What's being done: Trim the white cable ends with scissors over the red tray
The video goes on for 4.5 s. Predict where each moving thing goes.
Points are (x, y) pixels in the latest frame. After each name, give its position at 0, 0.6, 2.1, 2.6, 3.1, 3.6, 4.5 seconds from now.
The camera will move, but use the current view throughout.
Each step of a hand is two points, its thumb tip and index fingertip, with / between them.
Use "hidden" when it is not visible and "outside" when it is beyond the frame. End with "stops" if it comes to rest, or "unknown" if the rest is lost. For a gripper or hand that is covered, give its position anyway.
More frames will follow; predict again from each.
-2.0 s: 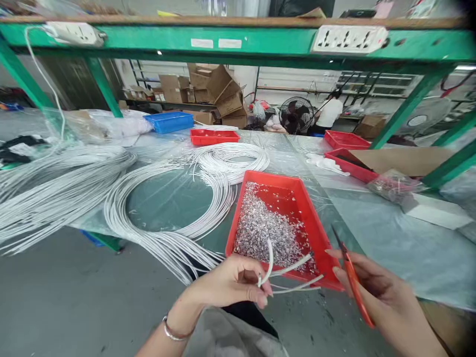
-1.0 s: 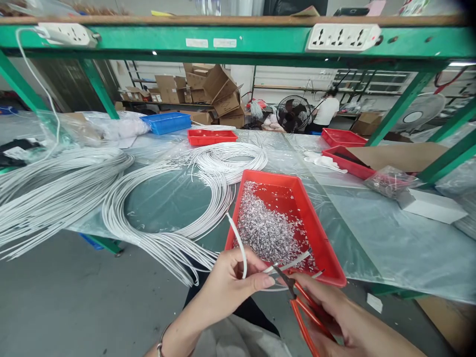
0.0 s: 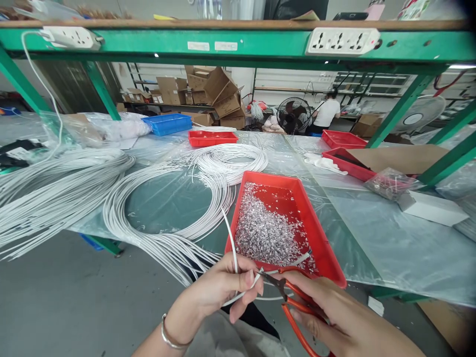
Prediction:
orange-handled scissors: (292, 299) (287, 257) (327, 240) (297, 290) (323, 267) (299, 254) (334, 242)
bunch of white cables: (237, 272) (246, 275) (245, 271) (243, 270) (240, 273) (244, 275) (262, 283)
left hand: (256, 276)/(259, 294) (270, 281)/(268, 294) (272, 268)/(265, 270) (269, 264)/(266, 267) (265, 268)/(266, 270) (271, 274)/(268, 279) (287, 292)/(290, 295)
right hand: (301, 312)/(279, 280) (275, 263)/(283, 287) (298, 233)/(313, 243) (310, 332)/(295, 272) (304, 264)/(307, 239) (272, 275)/(275, 233) (308, 241)/(310, 217)

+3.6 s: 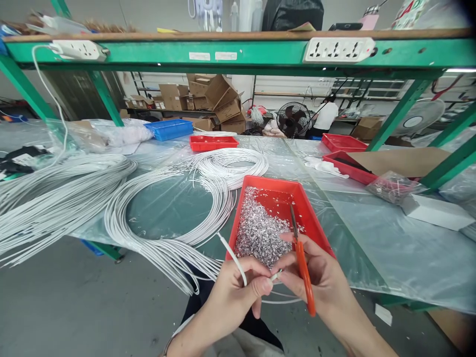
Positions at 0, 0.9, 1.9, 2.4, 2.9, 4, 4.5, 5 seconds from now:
orange-handled scissors: (301, 260) (337, 247) (304, 306) (304, 315) (302, 271) (295, 262) (309, 281) (315, 248)
bunch of white cables: (245, 282) (264, 290) (261, 283) (257, 304) (274, 298) (271, 282) (264, 289) (259, 286)
left hand: (273, 280)/(270, 285) (290, 299)/(293, 303) (267, 287)/(283, 280) (265, 297)/(269, 321) (273, 296)/(277, 309) (282, 291)/(264, 288) (267, 286)/(268, 305) (289, 343)/(289, 319)
right hand: (274, 282)/(277, 238) (310, 246)/(311, 221) (316, 340)/(291, 281) (317, 329)/(288, 294) (280, 275)/(290, 302) (280, 268)/(293, 295) (276, 284)/(271, 283) (294, 243)/(307, 256)

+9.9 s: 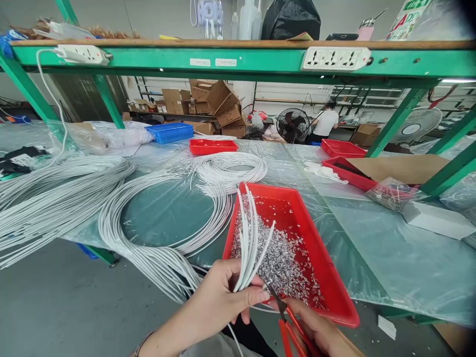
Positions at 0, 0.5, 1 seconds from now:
left hand: (269, 293)/(255, 290) (262, 299)/(256, 301) (266, 296)/(261, 308)

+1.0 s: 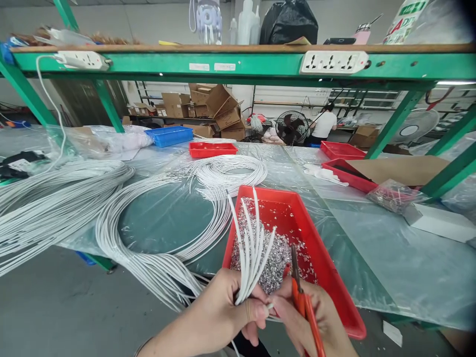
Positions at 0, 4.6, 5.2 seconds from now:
orange-handled scissors: (301, 297) (361, 316) (333, 280)
bunch of white cables: (246, 286) (258, 277) (264, 283)
left hand: (270, 308)/(264, 321) (287, 291)/(286, 306) (298, 297)/(282, 293)
right hand: (275, 293)/(275, 313) (331, 319)/(311, 299) (299, 283)/(308, 304)

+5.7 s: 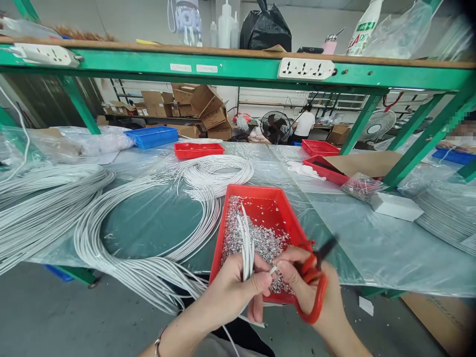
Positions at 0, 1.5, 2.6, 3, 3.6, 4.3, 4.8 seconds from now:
orange-handled scissors: (314, 273) (298, 249) (313, 262) (308, 275) (300, 300) (304, 257) (307, 261)
bunch of white cables: (248, 269) (253, 263) (202, 341) (231, 282) (246, 271) (252, 275) (251, 270)
left hand: (273, 273)/(265, 275) (277, 269)/(274, 278) outside (262, 283)/(254, 282) (276, 282)/(266, 283) (282, 282)/(277, 288) (283, 275)/(271, 281)
right hand: (274, 269)/(275, 268) (281, 244)/(288, 251) (303, 298)/(291, 248) unknown

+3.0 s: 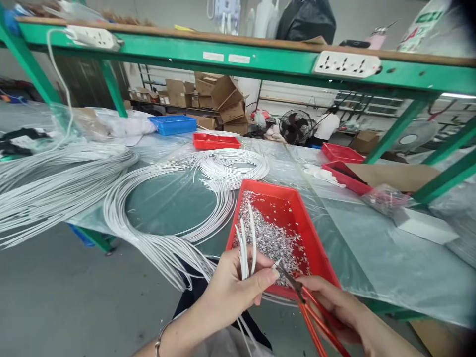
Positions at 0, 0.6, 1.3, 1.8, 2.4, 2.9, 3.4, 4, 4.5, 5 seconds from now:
orange-handled scissors: (322, 277) (312, 298) (324, 257) (326, 261) (331, 269) (333, 267) (332, 271) (332, 274) (325, 263) (328, 269)
bunch of white cables: (247, 268) (262, 260) (267, 265) (267, 260) (270, 260) (270, 258) (270, 262) (268, 259) stops
left hand: (280, 273)/(269, 272) (293, 275)/(280, 275) (299, 277)/(291, 282) (300, 270)/(285, 274) (298, 267)/(281, 270) (299, 266)/(281, 266) (303, 273)/(288, 276) (296, 269)/(286, 284) (295, 261)/(285, 266) (291, 265)/(283, 284)

